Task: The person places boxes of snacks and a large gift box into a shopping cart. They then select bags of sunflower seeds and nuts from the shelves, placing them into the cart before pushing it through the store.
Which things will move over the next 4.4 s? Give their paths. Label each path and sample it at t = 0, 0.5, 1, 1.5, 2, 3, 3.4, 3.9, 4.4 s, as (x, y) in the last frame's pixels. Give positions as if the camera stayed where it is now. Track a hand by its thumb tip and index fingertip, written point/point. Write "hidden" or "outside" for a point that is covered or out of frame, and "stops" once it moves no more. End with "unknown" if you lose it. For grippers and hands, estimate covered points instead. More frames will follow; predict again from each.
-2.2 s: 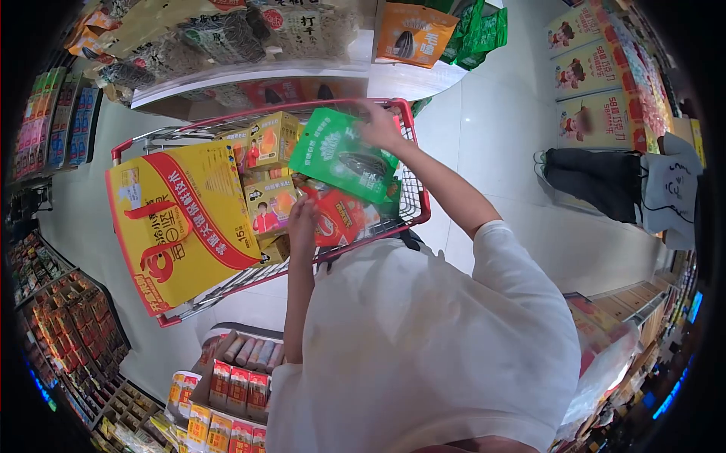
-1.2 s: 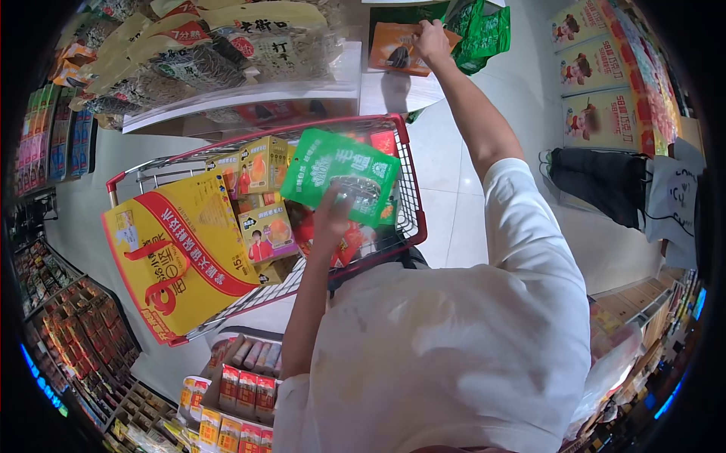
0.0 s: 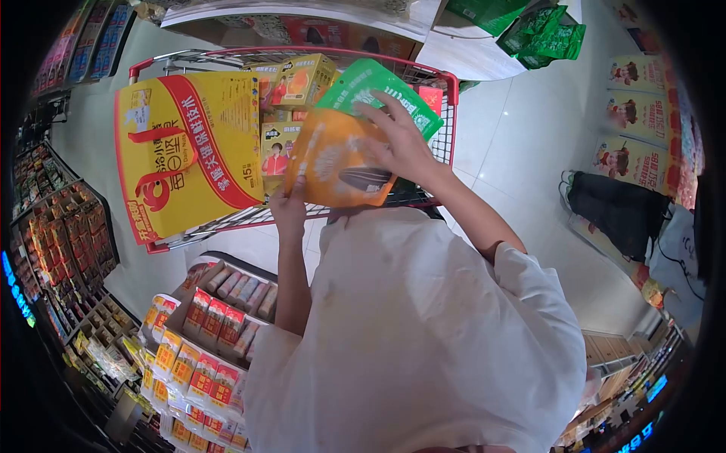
orange sunflower seed bag: (340, 160) (312, 183) (317, 191) (317, 199) (319, 186) (329, 178) (328, 176) (330, 175) (334, 177)
beige bag of pale seeds: outside outside outside outside outside (316, 72) (314, 83) stops
left hand: (302, 177)/(304, 172) (268, 210)/(265, 206) (261, 226)/(256, 215) (255, 240)/(246, 227) (250, 230)/(239, 217) (277, 204)/(262, 188) (295, 206)/(282, 193) (273, 208)/(265, 195) (254, 218)/(248, 206)
right hand: (371, 140)/(363, 107) (323, 187)/(328, 151) (313, 172)/(325, 129) outside (282, 7)/outside (304, 99)/(308, 96) (312, 112)/(318, 108) (291, 147)/(295, 144) (275, 187)/(278, 182)

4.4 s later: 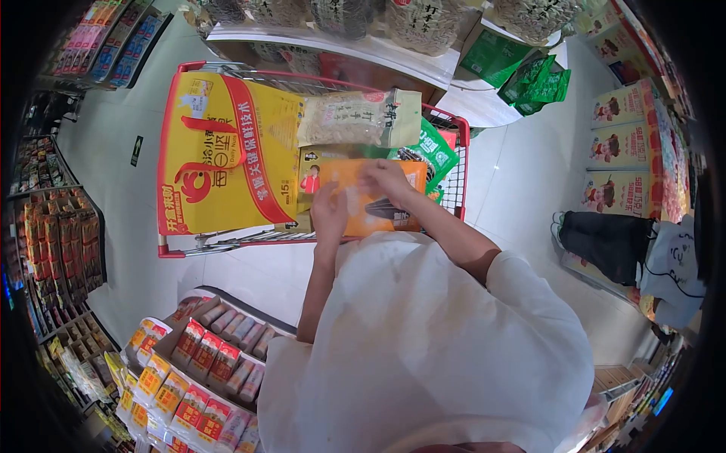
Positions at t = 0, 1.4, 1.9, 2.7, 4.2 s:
red wire shopping cart: (312, 164) (312, 164) (291, 175) (263, 172) (275, 116)
orange sunflower seed bag: (372, 197) (331, 132) stops
left hand: (341, 193)/(334, 184) (370, 268)/(361, 261) (239, 310)/(228, 304) (137, 268)/(130, 266) (158, 201)/(150, 205)
right hand: (364, 169)/(362, 169) (400, 250)/(397, 242) (314, 289)/(317, 282) (236, 276)/(242, 271) (279, 180)/(286, 174)

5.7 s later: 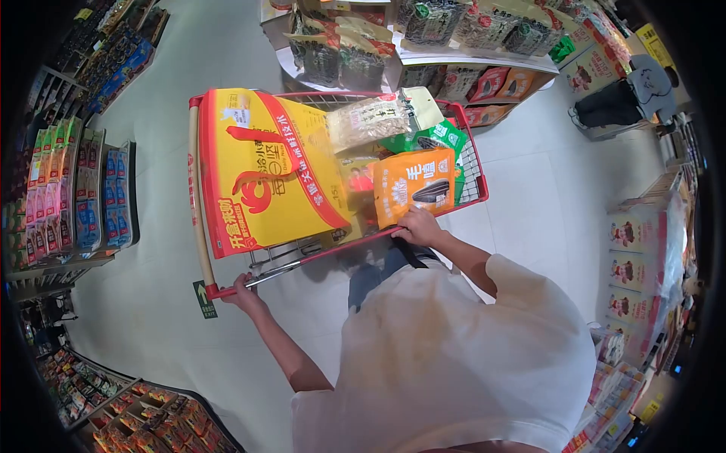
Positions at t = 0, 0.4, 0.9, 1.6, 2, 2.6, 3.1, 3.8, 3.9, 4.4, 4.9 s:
red wire shopping cart: (340, 181) (333, 186) (327, 199) stops
beige bag of pale seeds: (383, 119) (383, 119) (383, 119) (383, 119) (383, 119) (383, 119) (390, 100) (407, 89) (407, 89) (399, 97) (389, 101)
beige bag of dark sunflower seeds: (433, 19) (433, 19) (433, 19) (432, 34) (397, 59) (349, 162) (353, 161) (370, 166) (372, 167) (465, 142) (412, 141)
left hand: (241, 277)/(225, 284) (310, 254)/(305, 256) (441, 60)/(430, 50) outside outside (353, 170)/(333, 153) (359, 185)/(348, 166) (374, 162)/(370, 155) (376, 161)/(373, 156) (398, 128)/(388, 107) (390, 124)/(385, 104)
right hand: (395, 238)/(405, 229) (403, 230)/(412, 222) (459, 97)/(452, 95) (468, 15)/(482, 13) (473, 47)/(471, 32) (377, 173)/(389, 160) (412, 99)/(417, 103) (409, 150)/(410, 136) (417, 153)/(416, 138) (494, 128)/(494, 130) (440, 120)/(438, 124)

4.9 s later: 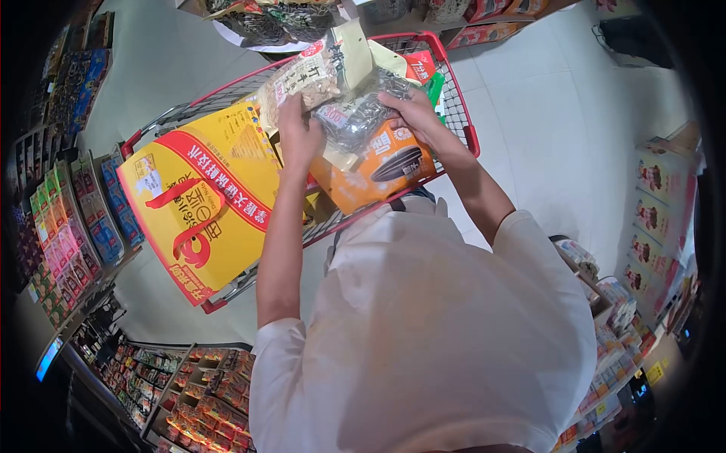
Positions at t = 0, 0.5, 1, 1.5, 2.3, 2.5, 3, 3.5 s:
red wire shopping cart: (301, 162) (301, 162) (301, 162) (301, 162) (301, 162) (298, 167) (296, 141) (287, 145)
beige bag of pale seeds: (314, 77) (317, 77) (316, 81) (313, 83) (302, 95) stops
beige bag of dark sunflower seeds: (369, 104) (372, 103) (472, 87) (426, 126) (417, 142) stops
left hand: (312, 118)/(299, 93) (322, 106)/(300, 88) (321, 111)/(299, 93) (309, 141)/(292, 123) (235, 310)/(227, 318) (206, 316)/(201, 321) (199, 326)/(193, 325) (199, 317)/(191, 319)
right hand: (382, 96)/(386, 96) (383, 87)/(391, 83) (460, 126)/(478, 109) (436, 159)/(423, 130) (312, 266)/(295, 256) (299, 275)/(296, 265) (287, 284)/(287, 278) (292, 265)/(294, 260)

